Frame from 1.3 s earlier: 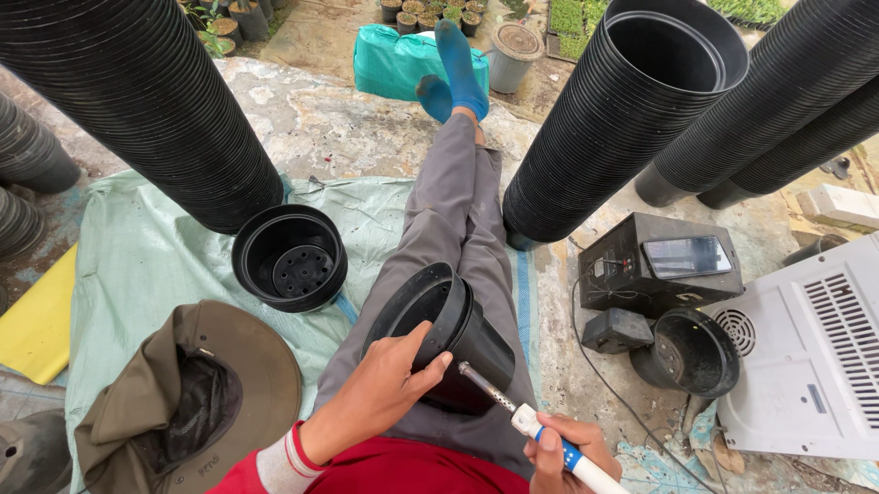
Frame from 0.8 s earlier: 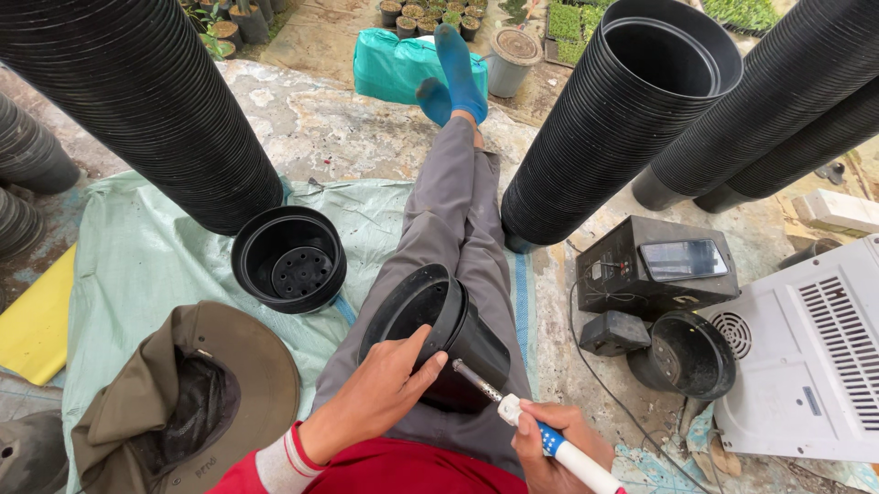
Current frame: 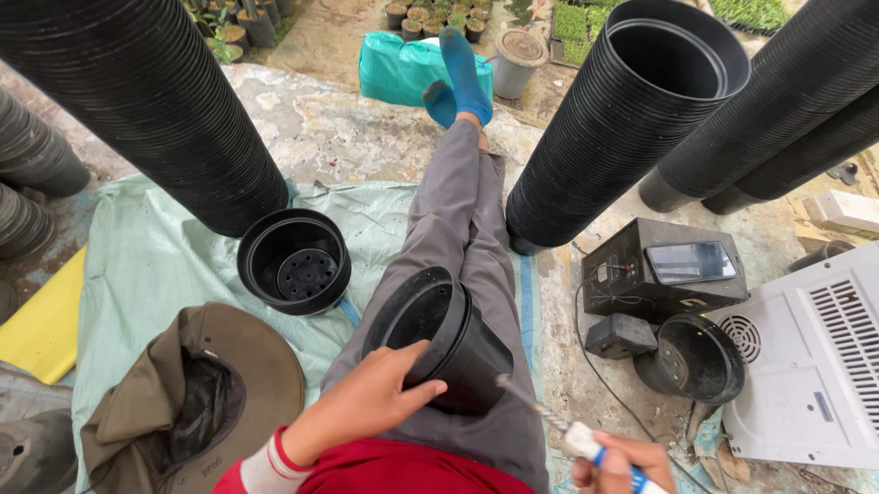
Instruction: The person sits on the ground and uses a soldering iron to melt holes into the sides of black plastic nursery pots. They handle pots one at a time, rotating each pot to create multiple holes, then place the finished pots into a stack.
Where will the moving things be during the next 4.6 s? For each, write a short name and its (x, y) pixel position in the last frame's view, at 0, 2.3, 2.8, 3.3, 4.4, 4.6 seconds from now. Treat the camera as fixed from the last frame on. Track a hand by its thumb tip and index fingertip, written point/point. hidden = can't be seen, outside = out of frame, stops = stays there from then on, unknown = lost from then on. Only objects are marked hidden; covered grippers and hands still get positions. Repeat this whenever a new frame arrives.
white and blue soldering iron: (582, 439) (726, 473) (726, 473) (710, 488) (521, 423) (515, 399)
nested black plastic pots: (439, 340) (291, 258) stops
nested black plastic pots: (673, 58) (724, 39) outside (501, 329) (448, 347) (450, 346)
left hand: (441, 388)/(424, 368) (710, 106)/(743, 73) (795, 24)/outside (483, 323)/(481, 297) (437, 370)/(428, 332) (441, 365)/(428, 332)

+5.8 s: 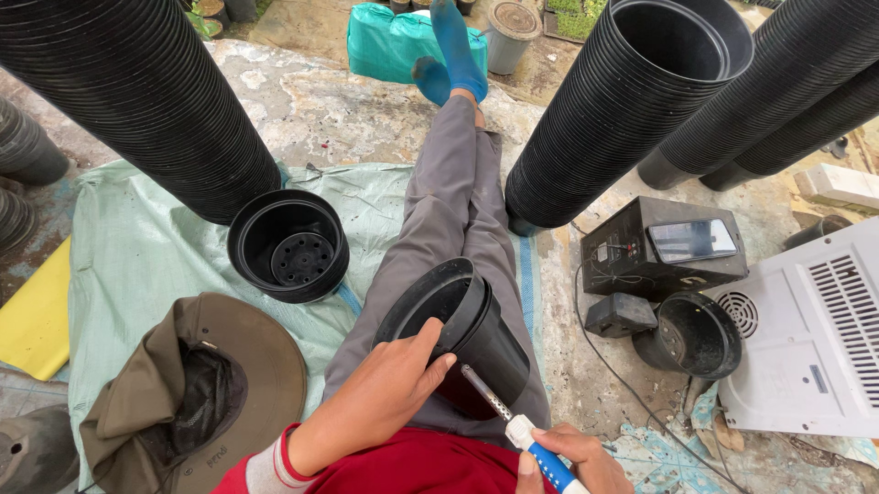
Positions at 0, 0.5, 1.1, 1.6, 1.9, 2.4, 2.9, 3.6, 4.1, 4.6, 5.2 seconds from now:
white and blue soldering iron: (522, 432) (486, 466) (500, 464) (594, 364) (606, 380) (661, 432) (611, 471) (549, 461) (529, 467) hidden (524, 478)
nested black plastic pots: (455, 336) (451, 340) (450, 340) (483, 345) (474, 357) (478, 357) (469, 368) (463, 369) (459, 371) stops
left hand: (453, 359)/(433, 342) (448, 357)/(436, 343) (446, 379)/(435, 344) (420, 379)/(414, 328) (426, 364)/(430, 342) (460, 368)/(445, 313) (452, 375)/(457, 355) (453, 379)/(447, 377) (452, 384)/(451, 377) (457, 390)/(432, 390) (449, 409)/(445, 394)
right hand: (528, 435)/(546, 430) (521, 433)/(535, 421) (516, 440)/(530, 432) (558, 366)/(576, 338) (499, 396)/(554, 343) (564, 435)/(579, 394) (607, 447)/(611, 449) (576, 444)/(585, 441) (564, 451)/(575, 442) (544, 431)/(558, 440) (555, 443)/(559, 445)

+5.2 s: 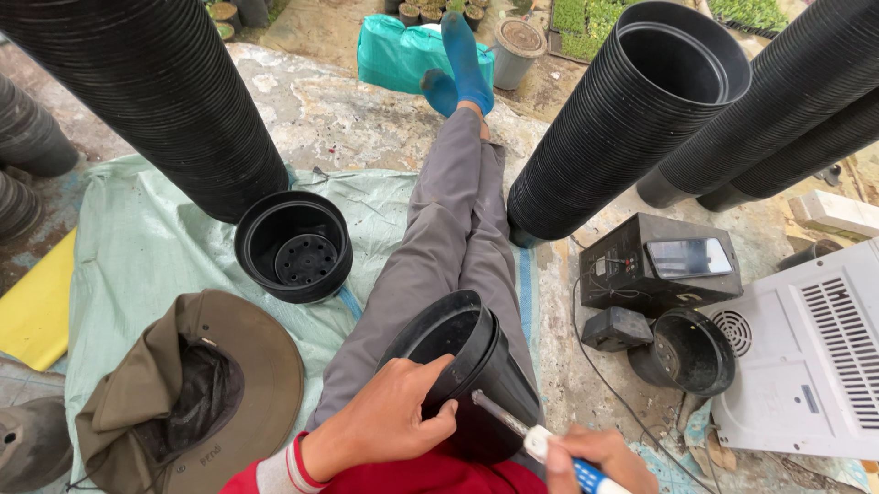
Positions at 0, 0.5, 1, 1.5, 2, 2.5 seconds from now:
white and blue soldering iron: (541, 443) (574, 354) (541, 399) (581, 430) (552, 464) (541, 463)
nested black plastic pots: (461, 373) (489, 374) (471, 392) (457, 360) (449, 363) (450, 362)
left hand: (453, 406)/(449, 392) (438, 434)/(449, 412) (475, 392)/(460, 357) (454, 392)/(440, 359) (448, 392)/(439, 360) (450, 396)/(437, 368)
right hand: (553, 446)/(556, 449) (581, 371)/(584, 351) (515, 419)/(552, 401) (613, 460)/(600, 441) (578, 481)/(573, 459) (563, 479)/(560, 458)

